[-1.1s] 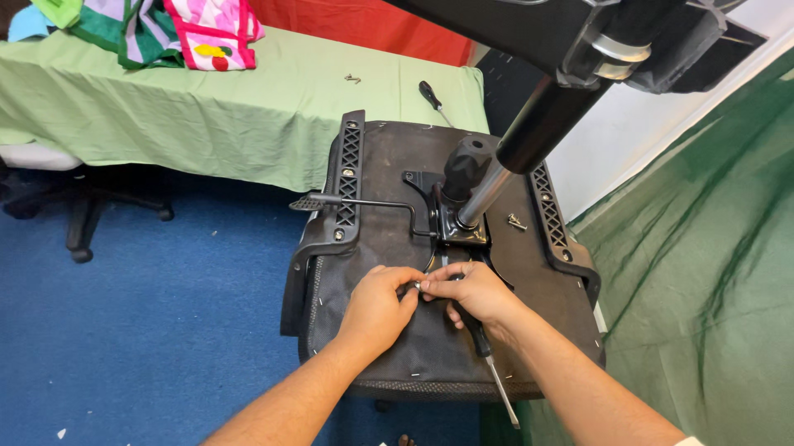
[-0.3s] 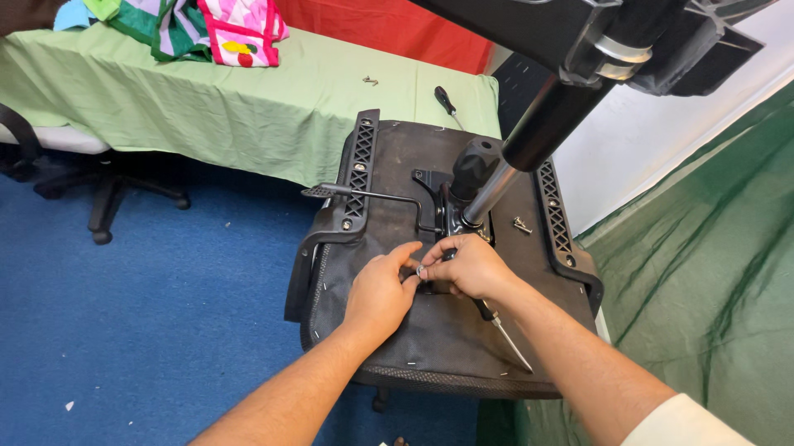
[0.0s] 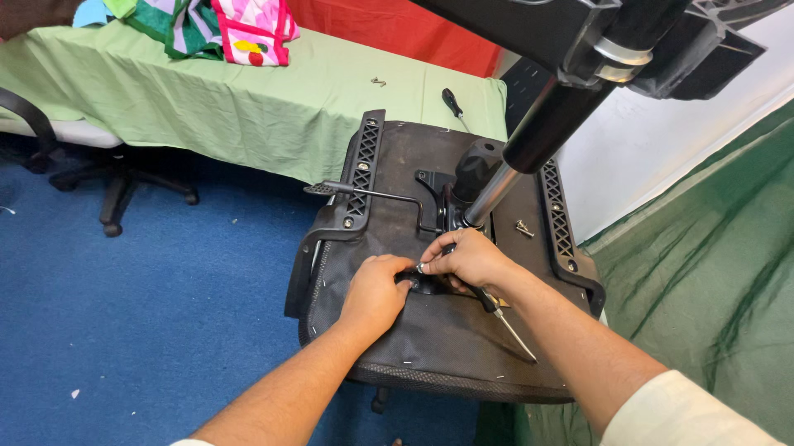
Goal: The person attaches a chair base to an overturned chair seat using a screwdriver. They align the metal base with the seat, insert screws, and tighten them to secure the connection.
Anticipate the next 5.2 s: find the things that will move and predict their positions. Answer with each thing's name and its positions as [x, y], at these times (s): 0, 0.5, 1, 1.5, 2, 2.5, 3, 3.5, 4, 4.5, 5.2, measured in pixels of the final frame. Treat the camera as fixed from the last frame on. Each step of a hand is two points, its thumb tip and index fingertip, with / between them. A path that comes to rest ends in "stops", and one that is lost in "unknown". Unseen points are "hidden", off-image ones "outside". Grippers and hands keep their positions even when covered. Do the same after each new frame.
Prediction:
long black-handled screwdriver: [493, 306] [502, 297] [494, 299] [492, 302] [479, 285] [487, 276] [455, 231] [444, 230] [421, 234] [415, 234] [431, 243]
small silver screw: [421, 268] [430, 265] [421, 275] [418, 275] [416, 278] [419, 278] [413, 281] [408, 281] [403, 281] [400, 283] [412, 289]
left hand: [410, 284]/[412, 265] [409, 281]/[411, 269] [408, 281]/[413, 266] [409, 283]/[414, 265] [412, 284]/[414, 275] [415, 282]/[414, 277] [410, 283]/[411, 279] [404, 283]/[405, 277] [399, 282]/[401, 278] [395, 285]/[398, 277] [417, 293]/[409, 289]
right hand: [424, 268]/[426, 265] [438, 263]/[434, 261] [426, 272]/[425, 270] [422, 274]/[427, 273] [420, 280]/[435, 272] [460, 226]/[451, 211] [483, 205]/[485, 174] [462, 204]/[466, 176] [436, 208]/[430, 182] [414, 205]/[420, 176] [424, 218]/[425, 188]

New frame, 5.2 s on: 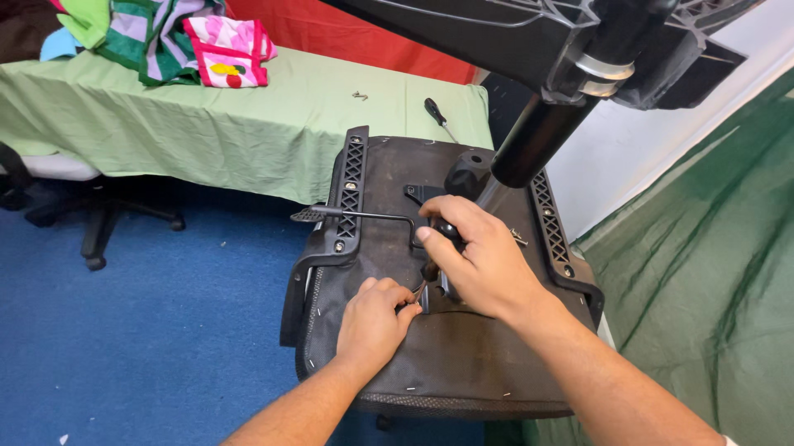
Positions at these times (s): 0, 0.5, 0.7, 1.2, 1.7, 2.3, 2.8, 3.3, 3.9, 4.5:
long black-handled screwdriver: [433, 263] [442, 267] [453, 268] [453, 270] [444, 267] [442, 266] [439, 255] [442, 260] [429, 259] [428, 252]
left hand: [419, 308]/[411, 305] [436, 304]/[425, 296] [434, 301]/[426, 296] [428, 304]/[425, 295] [457, 292]/[436, 269] [461, 272]/[445, 259] [453, 262]/[442, 247] [456, 269]/[436, 248] [441, 267]/[429, 240] [435, 263]/[431, 238]
right hand: [425, 238]/[424, 207] [424, 248]/[433, 230] [459, 239]/[445, 213] [451, 250]/[438, 219] [433, 244]/[442, 228] [445, 238]/[436, 215] [444, 231]/[436, 190] [430, 241]/[446, 228] [420, 249]/[427, 216] [425, 240]/[417, 206]

